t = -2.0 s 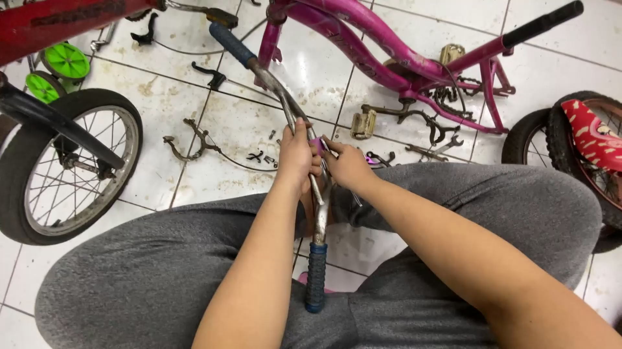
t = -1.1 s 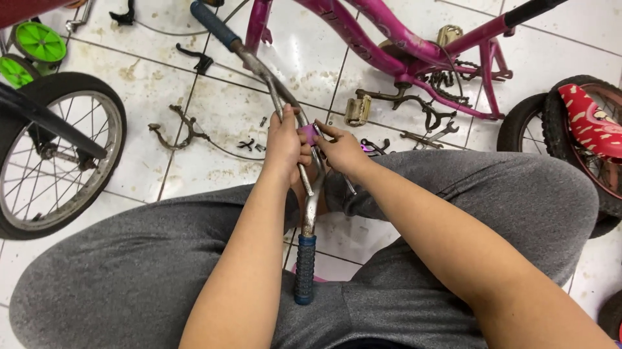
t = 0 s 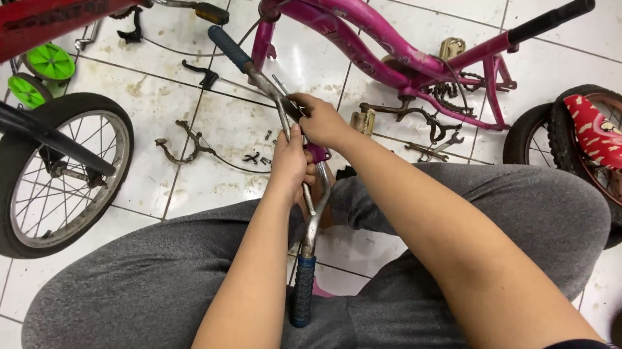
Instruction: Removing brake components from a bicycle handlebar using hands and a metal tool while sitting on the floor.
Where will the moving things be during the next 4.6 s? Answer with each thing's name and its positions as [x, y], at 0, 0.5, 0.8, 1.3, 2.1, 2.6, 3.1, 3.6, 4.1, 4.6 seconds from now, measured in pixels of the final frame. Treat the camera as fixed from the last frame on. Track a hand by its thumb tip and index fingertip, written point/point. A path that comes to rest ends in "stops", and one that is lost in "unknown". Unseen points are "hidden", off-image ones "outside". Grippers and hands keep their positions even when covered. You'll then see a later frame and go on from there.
long metal hex key: [291, 100] [302, 99] [311, 96] [311, 100] [319, 96] [332, 128] [350, 169] [342, 184] [331, 187] [337, 180]
left hand: [293, 126]/[300, 132] [293, 127]/[304, 135] [291, 126]/[304, 135] [295, 127]/[308, 135] [295, 125]/[303, 133] [291, 125]/[304, 134] [291, 125]/[304, 135] [290, 127]/[304, 137] [291, 133]/[287, 128] [290, 135]/[281, 128]
right hand: [305, 120]/[286, 96] [310, 125]/[300, 111] [313, 127]/[306, 123] [317, 141]/[310, 133] [302, 125]/[306, 113] [318, 127]/[323, 127] [324, 134]/[324, 136] [317, 147]/[320, 146] [314, 146]/[319, 146] [316, 139]/[327, 138]

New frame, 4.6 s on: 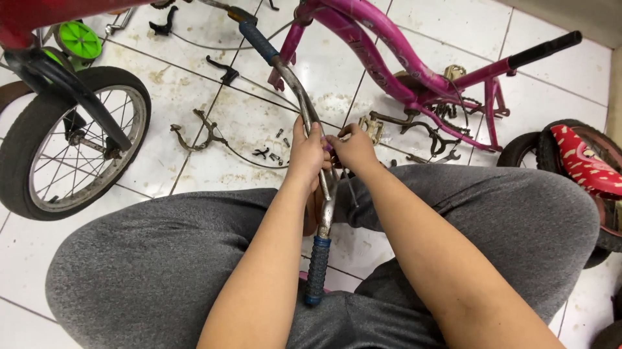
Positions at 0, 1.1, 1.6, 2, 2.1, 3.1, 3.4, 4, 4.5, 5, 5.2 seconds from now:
long metal hex key: [347, 176] [341, 129] [315, 94] [335, 98] [340, 111] [367, 167] [350, 151] [339, 149] [353, 178] [346, 129] [344, 102]
left hand: [314, 124]/[304, 119] [322, 125]/[305, 118] [320, 125]/[302, 120] [320, 126]/[302, 119] [320, 126]/[301, 119] [317, 124]/[300, 121] [321, 124]/[303, 119] [325, 123]/[308, 116] [327, 121]/[308, 114] [322, 124]/[303, 116] [321, 123]/[302, 116]
right hand: [333, 136]/[342, 136] [350, 131]/[343, 130] [326, 123]/[317, 104] [329, 123]/[324, 111] [332, 125]/[329, 118] [342, 135]/[341, 132] [343, 137]/[342, 132] [333, 151]/[332, 141] [334, 145]/[334, 139] [359, 126]/[351, 124] [345, 117]/[337, 109]

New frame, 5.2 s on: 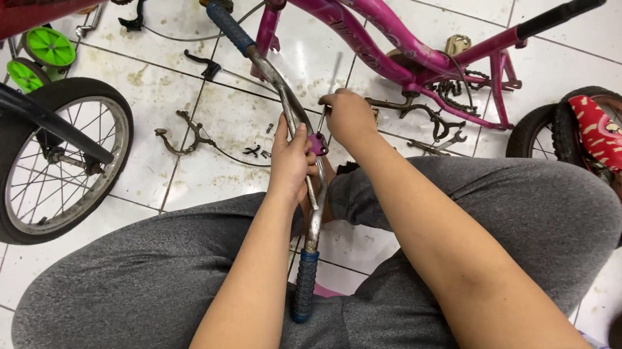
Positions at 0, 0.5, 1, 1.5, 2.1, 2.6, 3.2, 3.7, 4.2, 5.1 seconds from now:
long metal hex key: [329, 94] [299, 90] [333, 94] [316, 113] [333, 78] [334, 105] [341, 122] [328, 136] [323, 136] [348, 179]
right hand: [332, 111]/[323, 103] [306, 114]/[300, 97] [327, 132]/[318, 106] [317, 131]/[305, 108] [325, 98]/[332, 60] [320, 135]/[318, 126] [333, 108]/[335, 122] [333, 128]/[330, 132] [327, 135]/[323, 132] [319, 147]/[317, 142]

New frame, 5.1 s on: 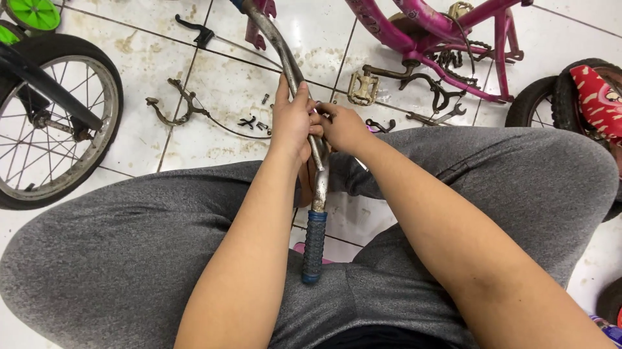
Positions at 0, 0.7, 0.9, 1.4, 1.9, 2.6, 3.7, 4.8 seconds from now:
long metal hex key: [347, 148] [346, 143] [327, 112] [327, 108] [332, 92] [291, 50] [337, 94] [332, 104]
right hand: [318, 114]/[316, 111] [322, 103]/[321, 103] [317, 107]/[316, 106] [322, 104]/[320, 102] [360, 81]/[350, 80] [300, 79]/[294, 39] [333, 102]/[343, 103] [327, 106]/[326, 101]

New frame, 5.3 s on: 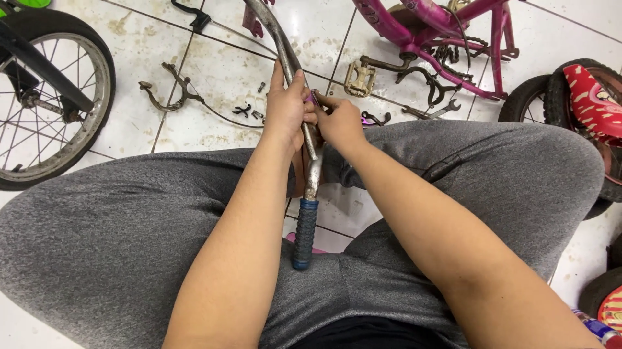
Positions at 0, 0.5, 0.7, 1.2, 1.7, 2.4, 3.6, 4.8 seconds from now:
long metal hex key: [321, 106] [330, 133] [334, 131] [333, 83] [286, 34] [332, 60] [327, 84] [335, 84]
right hand: [312, 105]/[314, 97] [309, 100]/[312, 96] [312, 101]/[315, 96] [331, 86]/[348, 78] [304, 73]/[287, 43] [334, 58]/[326, 43] [331, 89]/[329, 85] [342, 85]/[335, 80]

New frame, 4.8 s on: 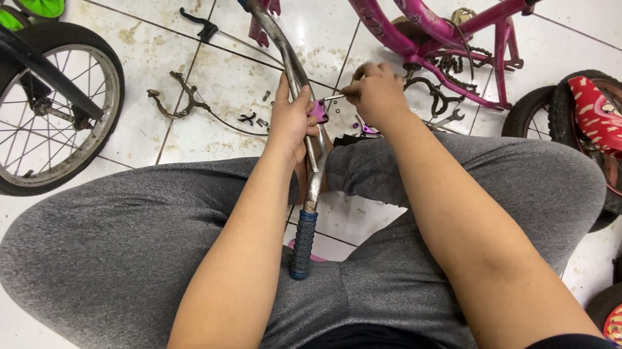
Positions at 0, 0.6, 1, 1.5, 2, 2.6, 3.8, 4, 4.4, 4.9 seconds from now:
long metal hex key: [340, 96] [296, 51] [316, 48] [329, 24] [325, 90] [320, 87] [321, 82] [315, 81] [324, 78] [330, 80]
right hand: [347, 98]/[340, 92] [308, 87]/[298, 62] [314, 75]/[320, 55] [332, 43]/[332, 18] [319, 103]/[323, 98] [321, 102]/[316, 96] [321, 101]/[322, 97] [322, 102]/[318, 96] [319, 102]/[321, 98] [317, 104]/[324, 98]

